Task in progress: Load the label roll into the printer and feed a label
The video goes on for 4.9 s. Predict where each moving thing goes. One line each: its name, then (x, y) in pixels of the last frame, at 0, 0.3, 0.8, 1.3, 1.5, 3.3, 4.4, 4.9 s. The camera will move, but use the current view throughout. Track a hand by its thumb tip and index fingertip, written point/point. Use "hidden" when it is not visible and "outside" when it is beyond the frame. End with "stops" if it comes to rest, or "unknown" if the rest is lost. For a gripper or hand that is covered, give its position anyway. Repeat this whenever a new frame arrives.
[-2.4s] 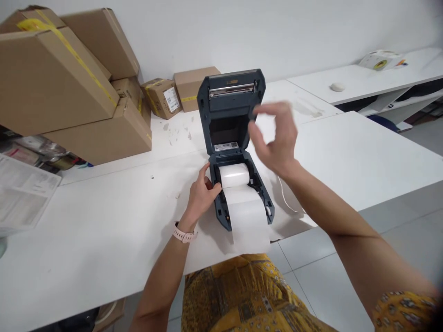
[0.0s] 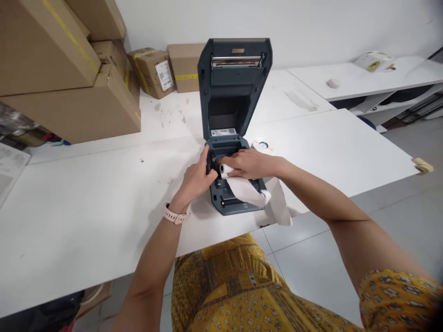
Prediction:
dark gray label printer: (230, 138) (230, 139) (229, 140) (229, 140) (230, 140) (236, 145) (239, 166) (240, 168)
left hand: (212, 171)/(207, 145) (212, 171)/(207, 145) (212, 171)/(207, 146) (217, 168)/(206, 145) (220, 168)/(206, 144) (240, 218)/(198, 186) (218, 209)/(210, 199) (251, 212)/(241, 233)
right hand: (228, 172)/(219, 164) (232, 178)/(221, 170) (237, 217)/(227, 189) (236, 217)/(234, 191) (237, 217)/(233, 191) unknown

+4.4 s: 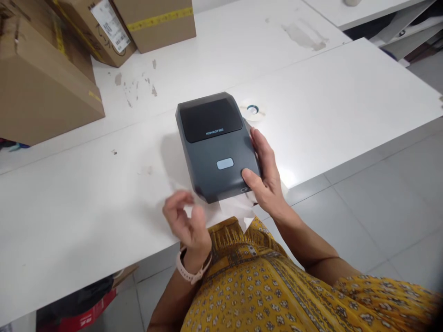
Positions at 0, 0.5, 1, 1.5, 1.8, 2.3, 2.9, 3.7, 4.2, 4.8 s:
dark gray label printer: (217, 146) (218, 148) (215, 147) (219, 148) (212, 134) (208, 116) (207, 106) (207, 110) stops
small white paper roll: (216, 151) (216, 151) (216, 151) (216, 151) (216, 151) (216, 151) (215, 151) (274, 124) (282, 128) (280, 123)
left hand: (199, 201)/(191, 190) (238, 198)/(231, 218) (175, 201)/(193, 217) (186, 190)/(181, 164) (161, 147)/(166, 130) (201, 150)/(183, 132) (197, 152)/(173, 129) (193, 152)/(178, 127) stops
right hand: (244, 169)/(251, 129) (244, 171)/(235, 143) (220, 195)/(219, 176) (251, 194)/(260, 147) (249, 134)/outside outside (206, 158)/(204, 152) (278, 131)/(274, 113) (279, 137)/(277, 121) (279, 134)/(272, 116)

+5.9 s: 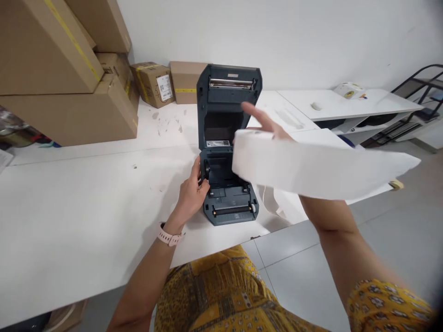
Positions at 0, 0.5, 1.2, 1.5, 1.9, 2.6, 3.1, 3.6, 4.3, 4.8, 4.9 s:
dark gray label printer: (226, 152) (225, 143) (224, 148) (224, 148) (224, 148) (223, 148) (225, 152) (231, 180) stops
left hand: (207, 179)/(198, 155) (206, 180)/(197, 157) (207, 179)/(199, 157) (207, 178)/(200, 159) (208, 177)/(201, 161) (211, 177)/(203, 160) (229, 203)/(217, 168) (206, 232)/(204, 212) (219, 196)/(202, 175) (238, 237)/(235, 235) (240, 237)/(237, 236)

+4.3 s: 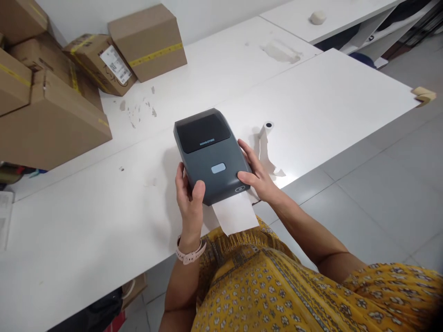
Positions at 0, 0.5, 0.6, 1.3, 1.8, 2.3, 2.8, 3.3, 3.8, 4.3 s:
dark gray label printer: (212, 157) (213, 160) (212, 159) (208, 160) (207, 160) (213, 164) (213, 164) (208, 165) (197, 131) (200, 121)
left hand: (202, 181)/(183, 162) (232, 215)/(232, 211) (233, 216)/(233, 212) (194, 208)/(192, 199) (212, 195)/(185, 175) (212, 198)/(184, 177) (195, 203)/(184, 178) (191, 202)/(170, 128) (179, 152)/(172, 142) (191, 164)/(182, 148)
right hand: (237, 175)/(237, 138) (238, 175)/(236, 140) (238, 174)/(236, 140) (218, 191)/(215, 176) (210, 193)/(218, 181) (235, 190)/(232, 168) (250, 191)/(244, 159) (249, 166)/(236, 124) outside (199, 159)/(180, 133)

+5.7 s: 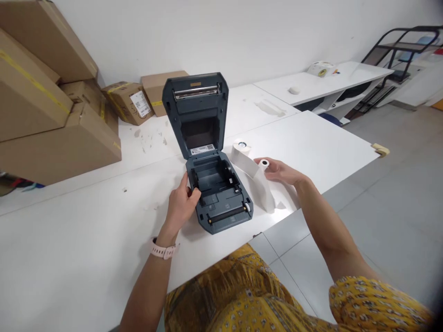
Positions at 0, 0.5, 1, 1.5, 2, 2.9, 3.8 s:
small white paper roll: (263, 166) (211, 180) (211, 185) (210, 189) (212, 189) stops
left hand: (196, 189)/(190, 170) (197, 190)/(193, 172) (196, 191)/(192, 171) (199, 187)/(193, 176) (203, 186)/(196, 172) (206, 186)/(197, 172) (211, 194)/(200, 177)
right hand: (264, 172)/(255, 160) (212, 187)/(201, 178) unknown

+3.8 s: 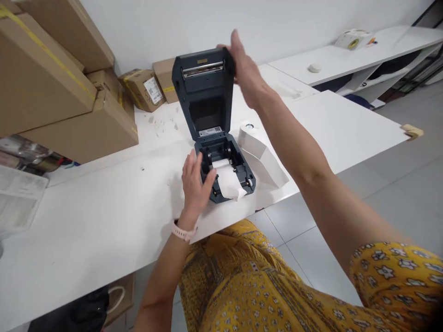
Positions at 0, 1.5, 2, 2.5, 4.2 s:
dark gray label printer: (215, 136) (225, 162) (223, 161) (226, 162) (214, 136)
small white paper roll: (221, 164) hidden hidden hidden (232, 150)
left hand: (216, 169)/(207, 154) (242, 199)/(251, 215) (242, 209)/(242, 231) (198, 171)/(196, 160) (205, 166)/(191, 143)
right hand: (243, 28)/(218, 45) (245, 169)/(245, 147) (236, 181)/(230, 171) (250, 181)/(242, 155) (241, 158)/(224, 151)

